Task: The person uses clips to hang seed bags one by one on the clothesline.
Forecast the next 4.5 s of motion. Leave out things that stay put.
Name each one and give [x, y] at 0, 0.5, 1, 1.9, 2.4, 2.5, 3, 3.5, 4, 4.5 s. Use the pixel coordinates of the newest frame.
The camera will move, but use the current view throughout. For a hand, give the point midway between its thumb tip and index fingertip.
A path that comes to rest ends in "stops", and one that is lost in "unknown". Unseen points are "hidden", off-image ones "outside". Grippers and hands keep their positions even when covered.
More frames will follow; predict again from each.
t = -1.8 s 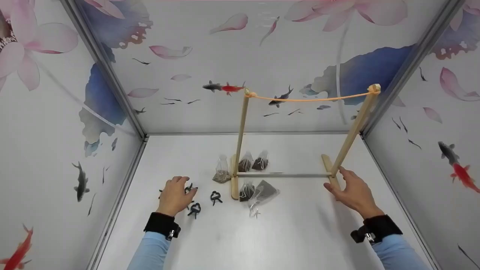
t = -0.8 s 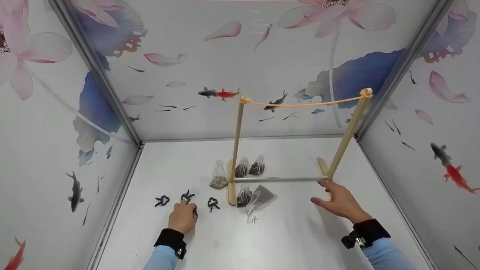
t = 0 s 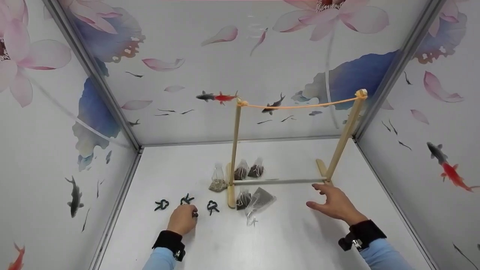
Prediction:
dark green plastic clip: [195, 214] [203, 200] [217, 184] [247, 174] [251, 176] [251, 175] [259, 176] [267, 179] [269, 179] [270, 166]
mesh bag of dark seeds: [243, 200] [243, 200] [243, 200] [243, 200] [243, 200] [243, 200] [243, 200] [245, 199] [243, 199] [241, 180]
left hand: [201, 213] [212, 198] [225, 184] [247, 171] [249, 174] [249, 173] [247, 175] [252, 194] [246, 191] [247, 168]
right hand: [312, 195] [301, 191] [285, 185] [256, 180] [258, 180] [259, 179] [270, 177] [278, 180] [279, 182] [281, 166]

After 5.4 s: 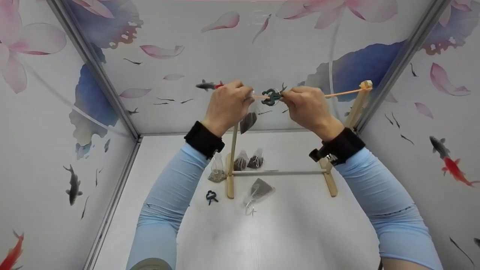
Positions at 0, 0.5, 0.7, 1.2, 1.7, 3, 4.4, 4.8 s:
dark green plastic clip: [271, 97] [262, 96] [259, 98] [256, 103] [255, 110] [262, 116] stops
mesh bag of dark seeds: [248, 121] [245, 120] [245, 120] [247, 122] [251, 127] [259, 130] stops
left hand: [256, 100] [255, 98] [257, 99] [259, 98] [257, 108] [186, 162] [175, 195] [179, 193]
right hand: [284, 100] [277, 100] [275, 101] [272, 104] [264, 110] [293, 150] [287, 165] [284, 168]

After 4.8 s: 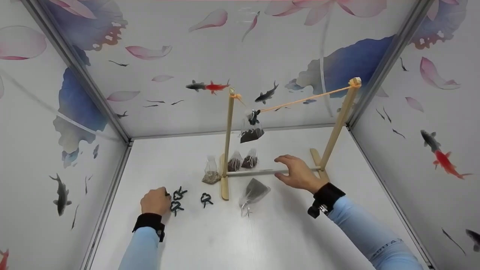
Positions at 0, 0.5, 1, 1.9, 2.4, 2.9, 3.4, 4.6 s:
dark green plastic clip: [167, 195] [186, 179] [221, 166] [247, 165] [261, 165] [262, 167] [268, 156] [284, 102]
mesh bag of grey seeds: [255, 191] [255, 191] [255, 191] [255, 191] [255, 191] [256, 190] [259, 189] [276, 134]
left hand: [173, 197] [195, 174] [225, 162] [244, 163] [242, 179] [252, 201] [255, 193] [276, 115]
right hand: [278, 168] [275, 168] [263, 168] [255, 170] [270, 167] [272, 169] [280, 156] [300, 104]

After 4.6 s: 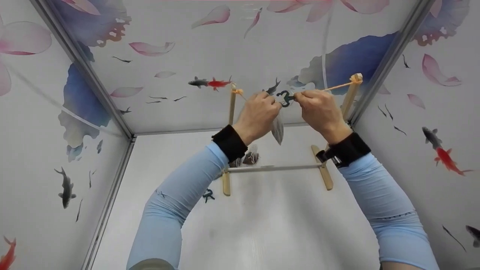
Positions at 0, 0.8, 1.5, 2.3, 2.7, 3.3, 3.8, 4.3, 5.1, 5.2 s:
dark green plastic clip: [285, 98] [279, 101] [272, 109] [274, 116] stops
mesh bag of grey seeds: [277, 130] [266, 127] stops
left hand: [277, 111] [267, 107] [267, 108] [273, 110] [257, 116] [208, 123] [191, 155] [187, 173] [184, 196] [184, 195]
right hand: [301, 100] [293, 103] [286, 109] [278, 115] [288, 122] [296, 128] [300, 140] [302, 152] [296, 166] [295, 168]

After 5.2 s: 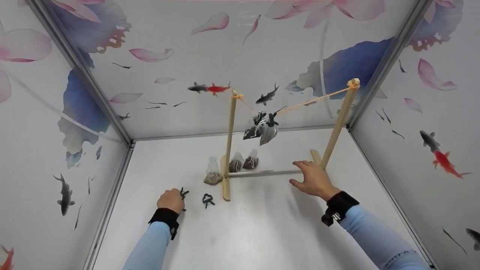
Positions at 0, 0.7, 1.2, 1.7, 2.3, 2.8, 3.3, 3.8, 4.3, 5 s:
dark green plastic clip: [181, 208] [182, 206] [192, 196] [209, 184] [238, 179] [248, 181] [252, 179] [263, 181] [267, 183] [272, 184]
left hand: [184, 201] [185, 200] [194, 191] [213, 181] [241, 176] [249, 179] [246, 179] [226, 177] [216, 158] [216, 167]
right hand: [295, 172] [293, 175] [288, 173] [280, 172] [264, 176] [255, 184] [261, 183] [273, 183] [278, 185] [283, 187]

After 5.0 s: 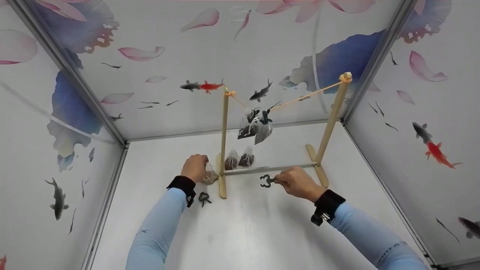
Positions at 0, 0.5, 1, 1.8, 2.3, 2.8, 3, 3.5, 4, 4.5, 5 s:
dark green plastic clip: [267, 181] [269, 179] [277, 167] [295, 136] [300, 111] [290, 101] [287, 104] [280, 111] [279, 113] stops
mesh bag of tan seeds: [210, 175] [206, 174] [223, 169] [271, 159] [276, 133] stops
left hand: [212, 165] [210, 162] [226, 155] [276, 139] [285, 112] [280, 107] [279, 108] [279, 109] [278, 112] [253, 117] [200, 133]
right hand: [279, 183] [281, 181] [290, 170] [307, 136] [315, 111] [308, 101] [304, 104] [292, 111] [289, 117] [302, 123] [300, 136]

